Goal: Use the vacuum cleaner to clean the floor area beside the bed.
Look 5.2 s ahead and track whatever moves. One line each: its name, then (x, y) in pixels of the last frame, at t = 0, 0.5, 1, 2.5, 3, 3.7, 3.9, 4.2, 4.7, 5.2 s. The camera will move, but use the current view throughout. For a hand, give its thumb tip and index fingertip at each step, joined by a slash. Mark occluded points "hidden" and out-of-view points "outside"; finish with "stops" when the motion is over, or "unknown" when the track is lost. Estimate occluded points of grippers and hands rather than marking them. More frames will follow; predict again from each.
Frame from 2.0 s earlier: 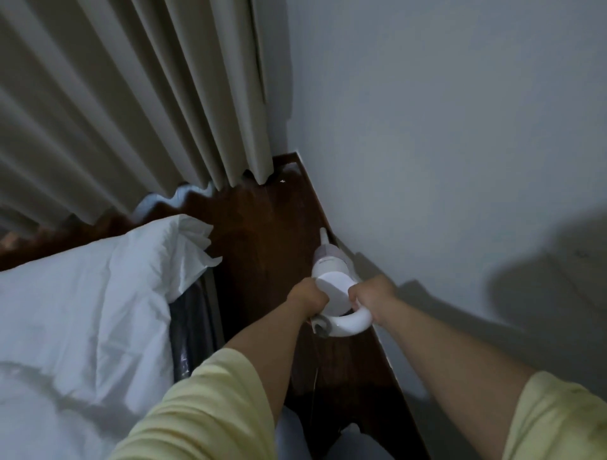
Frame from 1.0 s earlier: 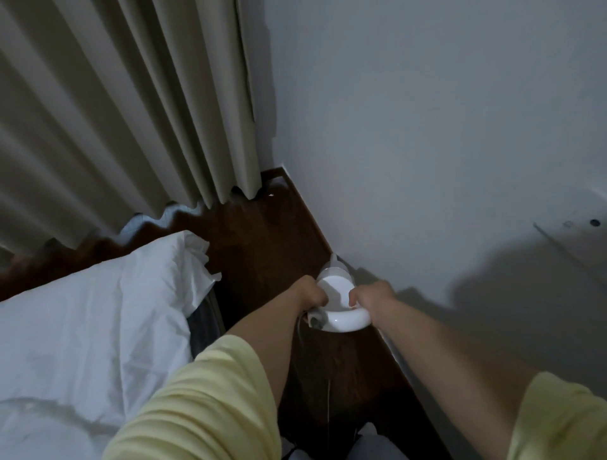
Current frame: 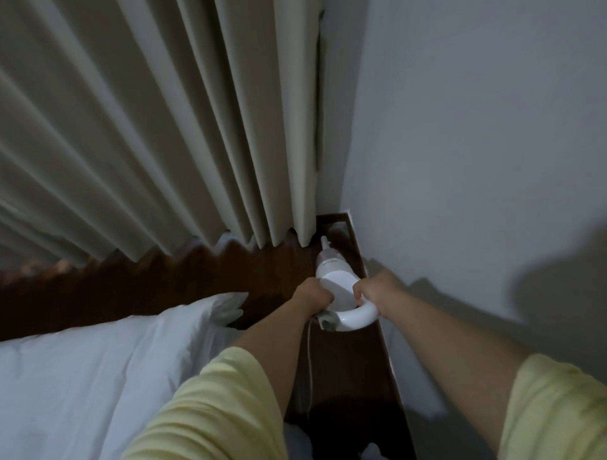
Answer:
white handheld vacuum cleaner: (338, 282) (318, 247) (330, 229) (339, 211) (335, 218) (352, 254) (350, 257) (337, 261) (323, 224) (349, 215)
left hand: (328, 295)/(321, 289) (309, 252)/(306, 252) (323, 236)/(317, 235) (331, 216)/(327, 217) (326, 224)/(323, 227) (342, 257)/(337, 258) (340, 260)/(335, 260) (324, 265)/(320, 262) (315, 228)/(310, 228) (342, 218)/(336, 222)
right hand: (357, 297)/(362, 289) (330, 258)/(332, 256) (342, 236)/(344, 237) (349, 222)/(353, 220) (344, 231)/(349, 228) (363, 269)/(369, 270) (360, 272)/(368, 273) (345, 274)/(352, 274) (334, 235)/(337, 234) (359, 225)/(365, 226)

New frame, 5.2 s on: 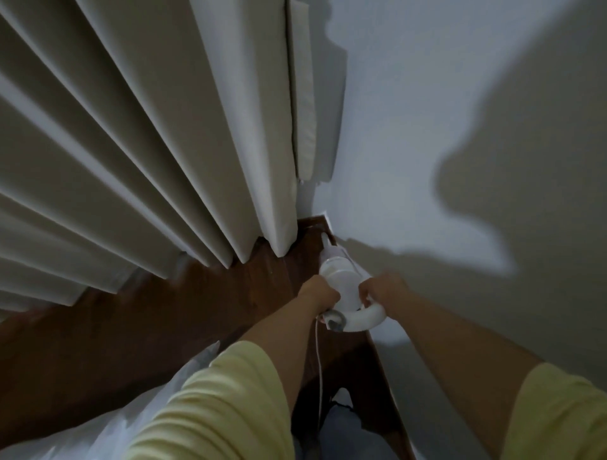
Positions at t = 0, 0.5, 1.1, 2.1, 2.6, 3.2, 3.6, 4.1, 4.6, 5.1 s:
white handheld vacuum cleaner: (341, 281) (309, 276) (348, 265) (320, 274) (333, 270) (330, 286) (338, 324) (380, 374) (367, 420) outside
left hand: (334, 292)/(324, 289) (301, 287)/(293, 283) (342, 276)/(332, 271) (311, 284)/(302, 277) (321, 281)/(313, 273) (317, 296)/(309, 286) (325, 336)/(316, 321) (367, 393)/(352, 367) (351, 440)/(337, 407) outside
right hand: (358, 296)/(365, 293) (329, 291)/(336, 284) (367, 281)/(372, 279) (339, 291)/(342, 289) (351, 289)/(355, 288) (346, 310)/(353, 304) (357, 347)/(360, 349) (400, 398)/(404, 399) (387, 447)/(394, 452) outside

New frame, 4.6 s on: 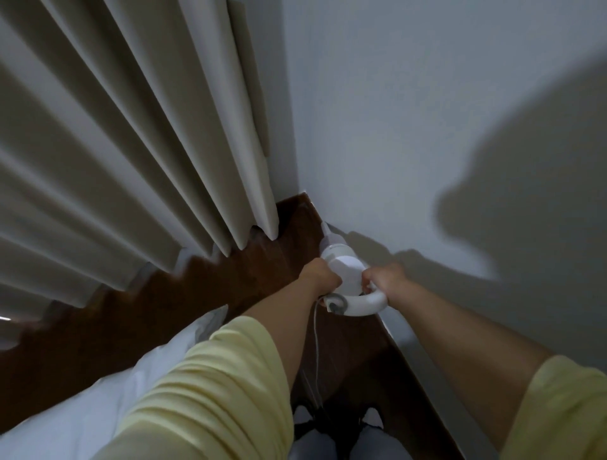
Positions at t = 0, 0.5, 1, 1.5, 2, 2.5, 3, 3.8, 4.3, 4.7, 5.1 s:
white handheld vacuum cleaner: (345, 268) (380, 304) (408, 343) (344, 269) (309, 206) (330, 191) (333, 200) (330, 219) (332, 210) (332, 220) (328, 250)
left hand: (335, 279)/(324, 270) (371, 317)/(356, 305) (401, 360)/(383, 341) (336, 281)/(324, 272) (303, 213)/(294, 212) (324, 197)/(315, 198) (326, 208)/(316, 207) (320, 228)/(311, 223) (324, 220)/(314, 217) (323, 232)/(314, 227) (317, 260)/(309, 251)
right hand: (362, 284)/(367, 283) (399, 324)/(401, 321) (435, 365)/(434, 352) (365, 287)/(369, 278) (325, 216)/(328, 216) (345, 199)/(347, 196) (347, 211)/(351, 209) (344, 231)/(345, 229) (347, 220)/(350, 218) (346, 233)/(350, 231) (342, 266)/(346, 263)

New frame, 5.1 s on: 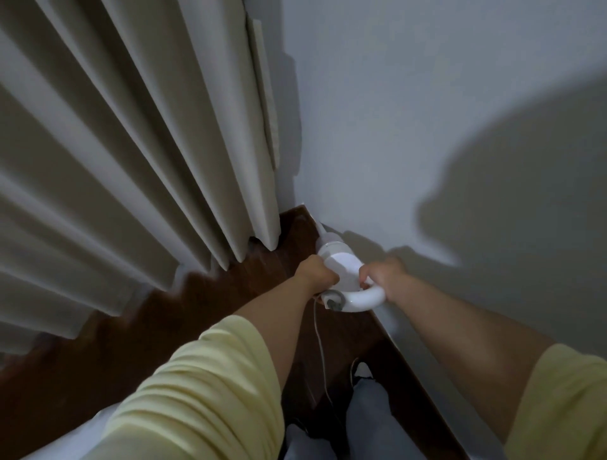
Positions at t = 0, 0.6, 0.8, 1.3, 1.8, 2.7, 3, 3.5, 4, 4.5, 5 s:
white handheld vacuum cleaner: (343, 266) (383, 318) (411, 345) (425, 404) outside outside outside outside hidden hidden hidden
left hand: (333, 277)/(322, 268) (373, 332)/(358, 316) (403, 361)/(383, 342) (413, 419)/(392, 392) outside/(411, 456) outside outside outside unknown
right hand: (359, 282)/(362, 279) (407, 340)/(412, 335) (439, 368)/(445, 355) (459, 435)/(463, 420) outside outside outside unknown

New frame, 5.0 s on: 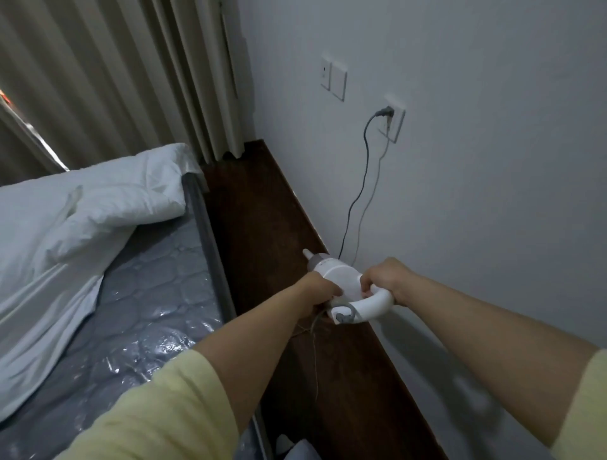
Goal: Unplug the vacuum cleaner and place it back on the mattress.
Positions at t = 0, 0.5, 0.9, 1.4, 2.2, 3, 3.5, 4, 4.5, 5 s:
white handheld vacuum cleaner: (341, 283) (415, 303) (354, 259) (322, 215) (322, 151) (318, 148) (314, 142) (280, 144) (259, 164) (233, 234)
gray power plug with cord: (386, 112) (386, 112) (386, 112) (386, 112) (383, 115) (382, 123) (343, 117) (314, 145) (280, 161) (251, 234)
left hand: (340, 292)/(332, 298) (415, 307)/(396, 281) (372, 226)/(349, 247) (349, 200)/(342, 202) (335, 114)/(328, 123) (334, 116)/(327, 121) (330, 111)/(321, 117) (291, 121)/(283, 129) (267, 152)/(263, 155) (237, 236)/(230, 234)
right hand: (365, 293)/(367, 285) (434, 295)/(432, 290) (368, 243)/(367, 240) (335, 202)/(336, 208) (383, 105)/(380, 120) (386, 116)/(379, 113) (346, 112)/(337, 110) (305, 131)/(305, 137) (264, 143)/(268, 154) (237, 225)/(242, 227)

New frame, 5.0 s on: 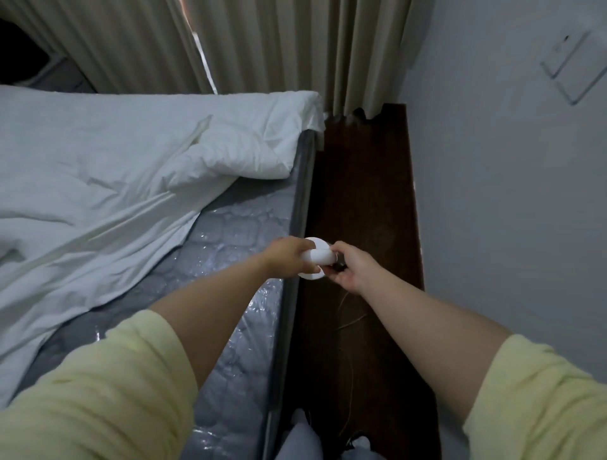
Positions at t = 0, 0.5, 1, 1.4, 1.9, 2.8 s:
white handheld vacuum cleaner: (316, 258) (258, 301) (250, 339) outside outside outside
gray power plug with cord: (339, 261) (241, 308) (233, 360) outside outside outside
left hand: (319, 269)/(313, 257) (227, 318)/(228, 305) (229, 336)/(240, 322) (186, 452)/(199, 436) outside/(161, 440) outside/(211, 439)
right hand: (325, 250)/(331, 248) (251, 309)/(257, 300) (257, 351)/(267, 335) outside/(239, 424) outside outside

